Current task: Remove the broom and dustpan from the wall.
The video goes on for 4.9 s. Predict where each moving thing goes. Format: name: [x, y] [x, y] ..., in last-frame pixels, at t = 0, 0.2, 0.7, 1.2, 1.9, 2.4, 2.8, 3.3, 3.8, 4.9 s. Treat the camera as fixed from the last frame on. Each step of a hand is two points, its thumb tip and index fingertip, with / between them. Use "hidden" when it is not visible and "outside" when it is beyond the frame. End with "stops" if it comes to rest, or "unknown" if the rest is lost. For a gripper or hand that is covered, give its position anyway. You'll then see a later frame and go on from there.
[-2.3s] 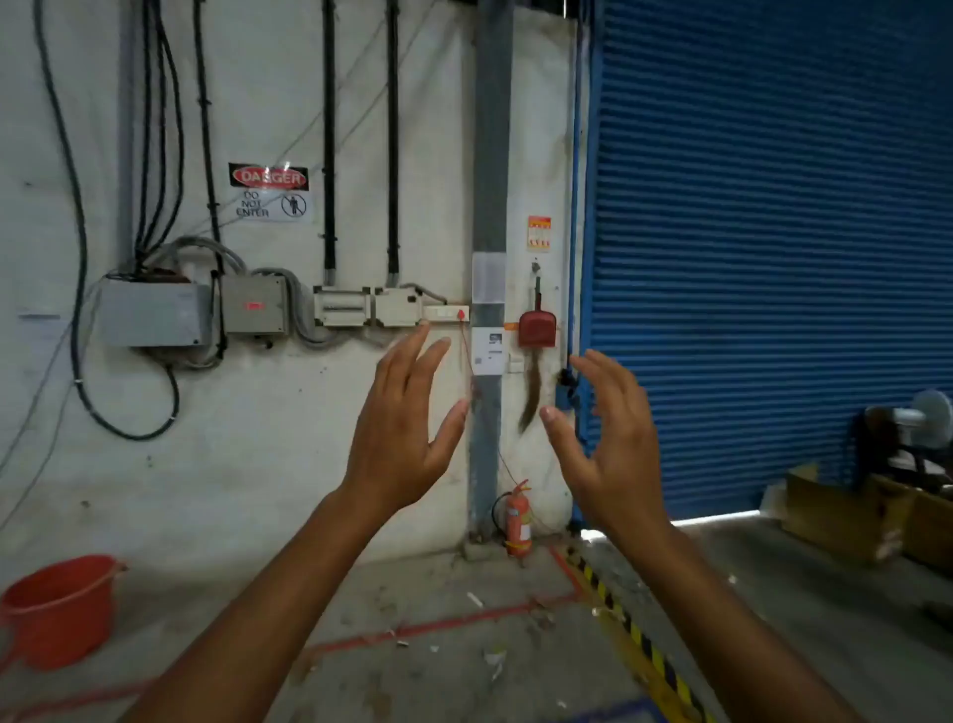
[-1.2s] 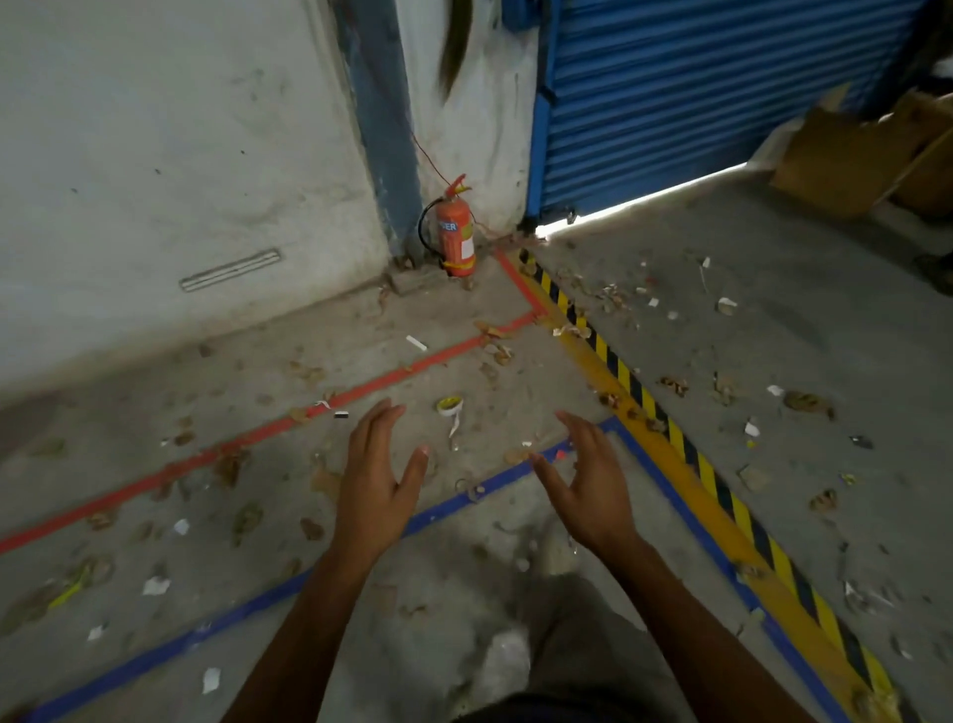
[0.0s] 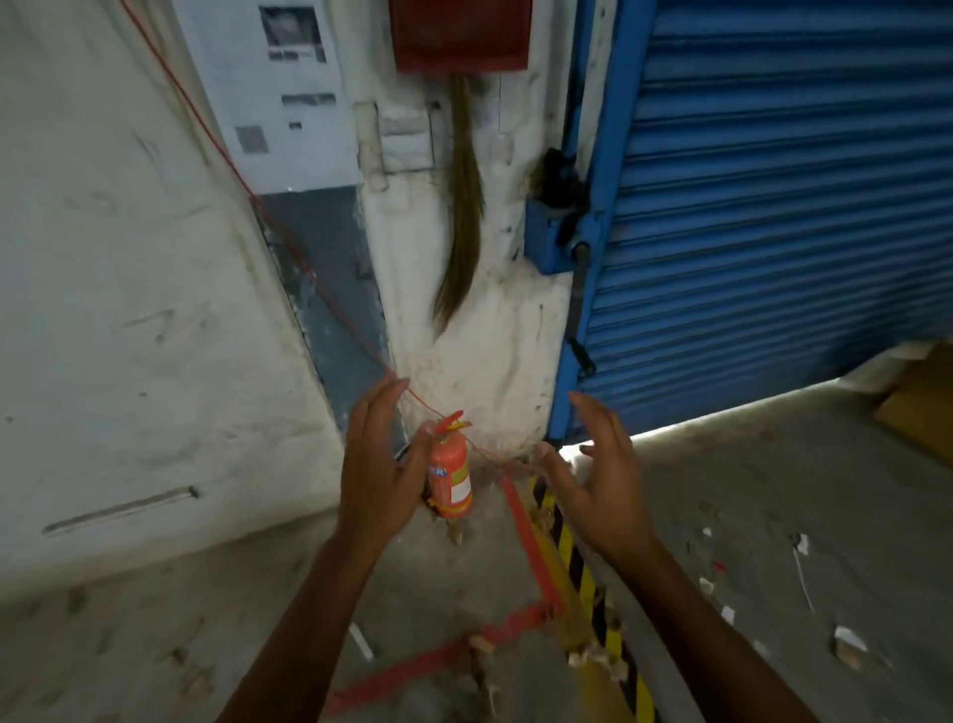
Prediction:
red plastic dustpan: [462, 30] [462, 30] [462, 30] [462, 30] [462, 30] outside outside outside outside [339, 345]
grass broom with green handle: [463, 127] [463, 127] [463, 127] [463, 127] [463, 127] [463, 127] [463, 127] outside outside [423, 257]
left hand: [424, 422]/[407, 378] [447, 273]/[429, 240] [494, 9]/outside outside outside outside outside outside outside [400, 144]/[353, 159]
right hand: [543, 444]/[567, 396] [560, 297]/[580, 258] [581, 36]/[592, 2] outside outside outside outside outside outside outside/[450, 58]

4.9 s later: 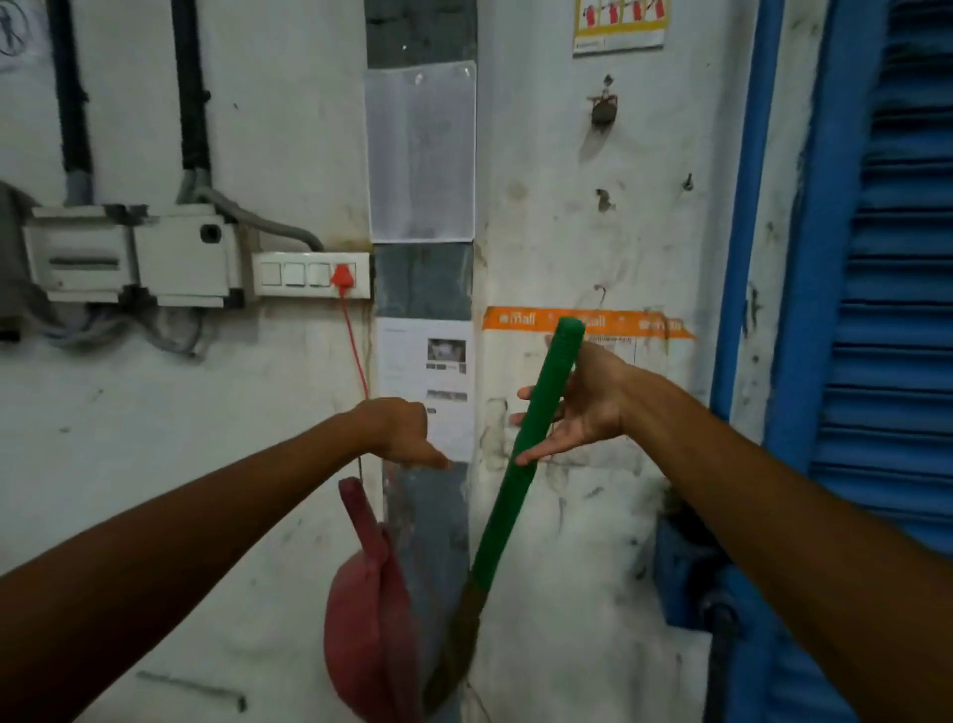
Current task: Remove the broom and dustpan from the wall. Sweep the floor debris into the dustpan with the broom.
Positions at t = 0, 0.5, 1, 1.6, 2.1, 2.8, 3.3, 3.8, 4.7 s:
red plastic dustpan: [369, 626] outside outside hidden hidden hidden hidden hidden hidden
grass broom with green handle: [490, 555] outside hidden hidden hidden hidden hidden hidden hidden

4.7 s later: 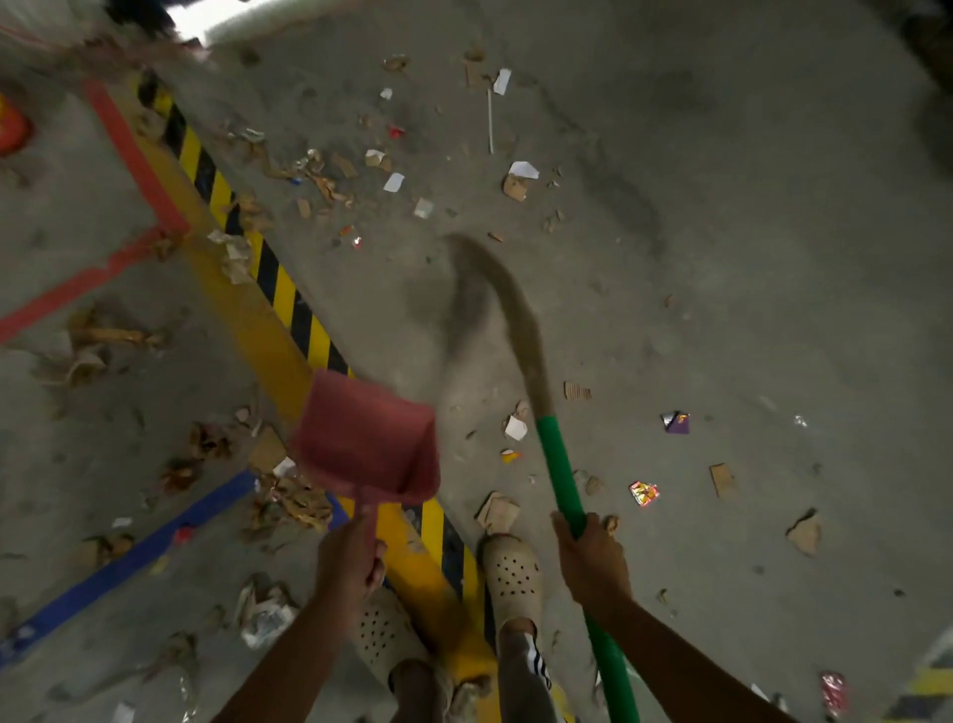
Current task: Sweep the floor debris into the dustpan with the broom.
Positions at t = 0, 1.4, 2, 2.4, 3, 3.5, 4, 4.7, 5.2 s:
red plastic dustpan: [366, 441] [292, 453] [286, 441] [261, 361] [489, 217] [463, 268] [337, 295] [279, 348] [187, 399]
grass broom with green handle: [555, 450] [490, 451] [447, 491] [473, 376] [705, 296] [612, 303] [492, 279] [461, 331] [354, 308]
bunch of cardboard and paper scraps: [343, 179] [343, 179] [343, 179] [343, 179] [343, 179] [343, 179] [295, 169] [247, 202] [86, 289]
left hand: [369, 495]/[369, 547] [306, 511]/[323, 537] [297, 496]/[316, 524] [273, 426]/[300, 475] [481, 270]/[499, 295] [466, 308]/[479, 322] [359, 324]/[389, 358] [313, 374]/[336, 392] [239, 425]/[259, 436]
right hand: [555, 511]/[569, 529] [503, 505]/[516, 517] [452, 513]/[471, 525] [478, 420]/[495, 428] [694, 314]/[692, 340] [609, 321]/[619, 333] [522, 307]/[531, 304] [476, 351]/[491, 348] [382, 332]/[397, 326]

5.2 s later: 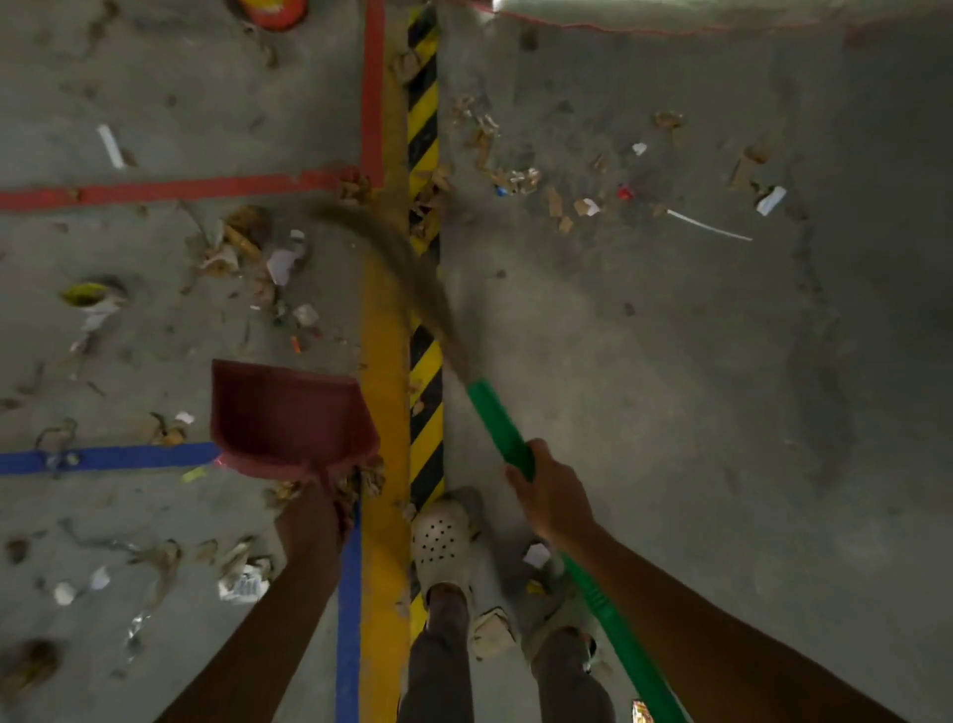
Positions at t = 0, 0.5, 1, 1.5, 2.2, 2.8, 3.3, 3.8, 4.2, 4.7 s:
red plastic dustpan: [292, 422] [256, 433] [191, 394] [507, 228] [725, 197] [560, 243] [589, 209] [564, 243] [497, 272] [428, 329]
grass broom with green handle: [493, 413] [473, 472] [439, 390] [705, 284] [917, 294] [680, 290] [779, 262] [701, 305] [628, 283] [640, 311]
bunch of cardboard and paper scraps: [268, 265] [245, 261] [245, 261] [245, 261] [245, 261] [570, 139] [480, 154] [480, 154] [460, 169] [411, 189]
left hand: [322, 470]/[333, 502] [289, 479]/[306, 511] [243, 437]/[277, 468] [501, 293]/[519, 328] [709, 249]/[722, 276] [566, 284]/[586, 311] [599, 252]/[615, 285] [577, 288]/[598, 318] [524, 312]/[543, 338] [462, 366]/[492, 381]
right hand: [506, 462]/[523, 457] [486, 507]/[496, 499] [456, 434]/[477, 432] [687, 321]/[693, 340] [908, 316]/[906, 336] [704, 315]/[709, 315] [784, 295]/[792, 306] [709, 327]/[717, 336] [653, 311]/[659, 313] [653, 337]/[663, 343]

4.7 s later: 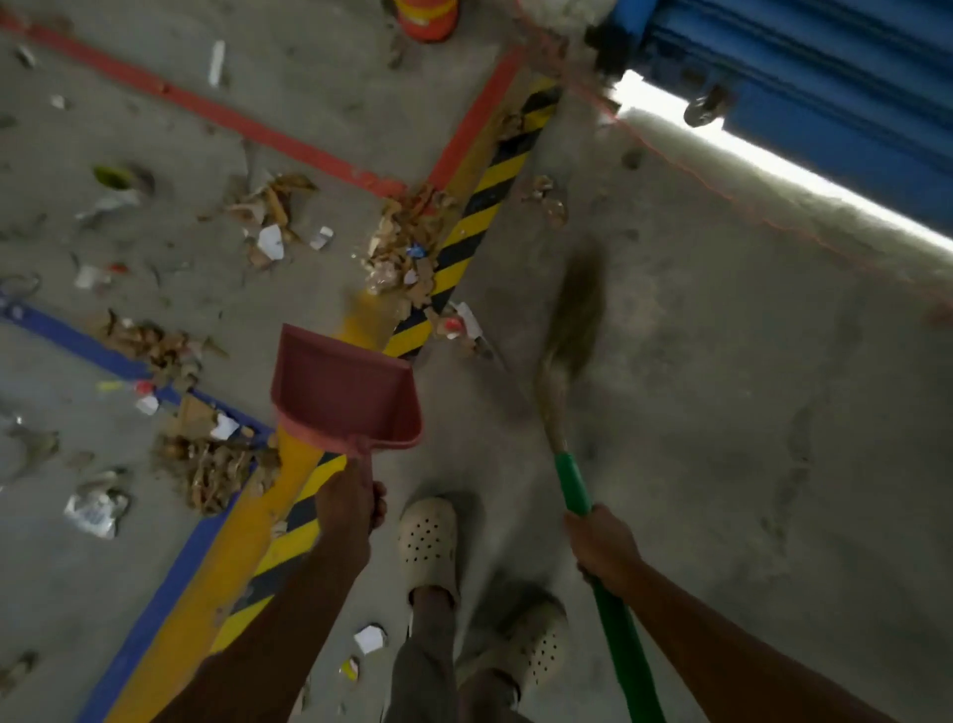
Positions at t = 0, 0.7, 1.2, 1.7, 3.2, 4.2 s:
red plastic dustpan: [347, 392] [161, 452] [179, 319] [381, 211] [217, 349] [79, 367]
grass broom with green handle: [572, 480] [304, 419] [359, 325] [607, 258] [484, 318] [336, 304]
bunch of cardboard and paper scraps: [405, 253] [159, 294] [107, 267] [145, 290] [145, 290] [43, 260]
left hand: [358, 445]/[378, 477] [193, 489]/[221, 524] [210, 365]/[238, 408] [399, 252]/[423, 298] [251, 387]/[285, 416] [118, 406]/[167, 432]
right hand: [568, 514]/[576, 525] [326, 443]/[346, 425] [384, 361]/[407, 354] [603, 289]/[617, 311] [485, 347]/[507, 368] [351, 341]/[377, 343]

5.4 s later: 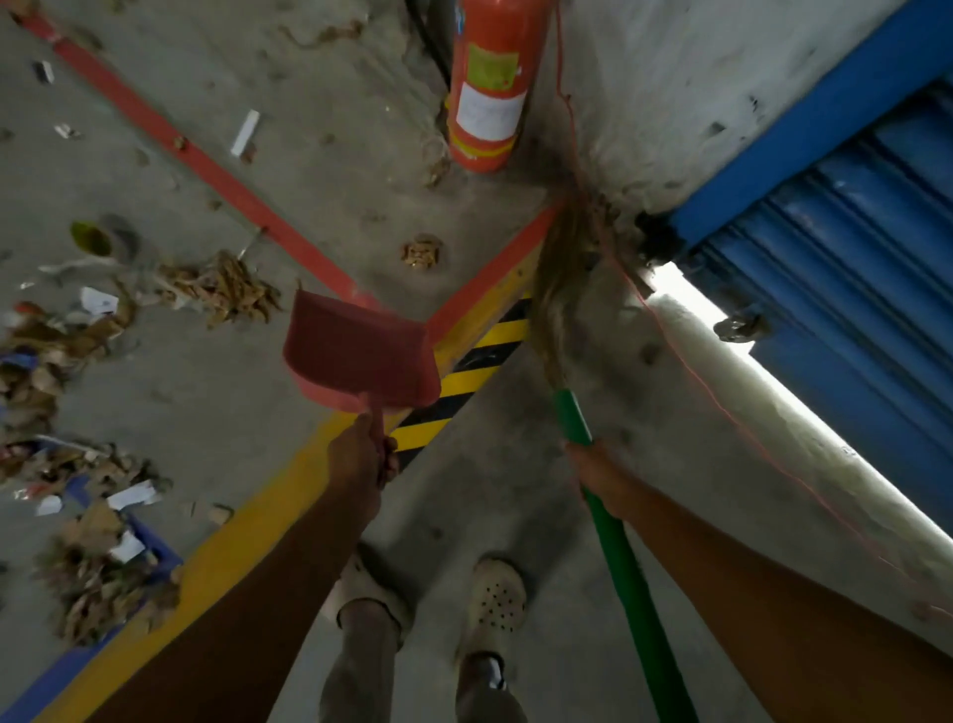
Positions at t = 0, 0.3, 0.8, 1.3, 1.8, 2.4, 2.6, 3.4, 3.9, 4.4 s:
red plastic dustpan: [362, 355] [269, 380] [114, 359] [94, 264] [138, 279] [37, 318] [6, 358] outside outside outside
grass broom with green handle: [573, 419] [437, 393] [326, 349] [420, 224] [368, 244] [225, 201] [256, 194] [2, 467] [146, 449] outside
bunch of cardboard and paper scraps: [67, 350] [67, 350] outside [18, 337] [18, 337] [18, 337] [18, 337] outside outside outside
left hand: [368, 413]/[390, 435] [282, 435]/[300, 446] [145, 407]/[178, 423] [123, 322]/[146, 329] [171, 324]/[196, 326] [97, 370]/[119, 364] [69, 412]/[90, 419] outside outside/[16, 693] outside
right hand: [562, 444]/[570, 470] [435, 421]/[453, 429] [345, 388]/[374, 374] [416, 245]/[428, 272] [370, 269]/[392, 272] [259, 234]/[274, 224] [276, 239]/[292, 242] [56, 479]/[70, 463] [168, 473]/[188, 464] outside

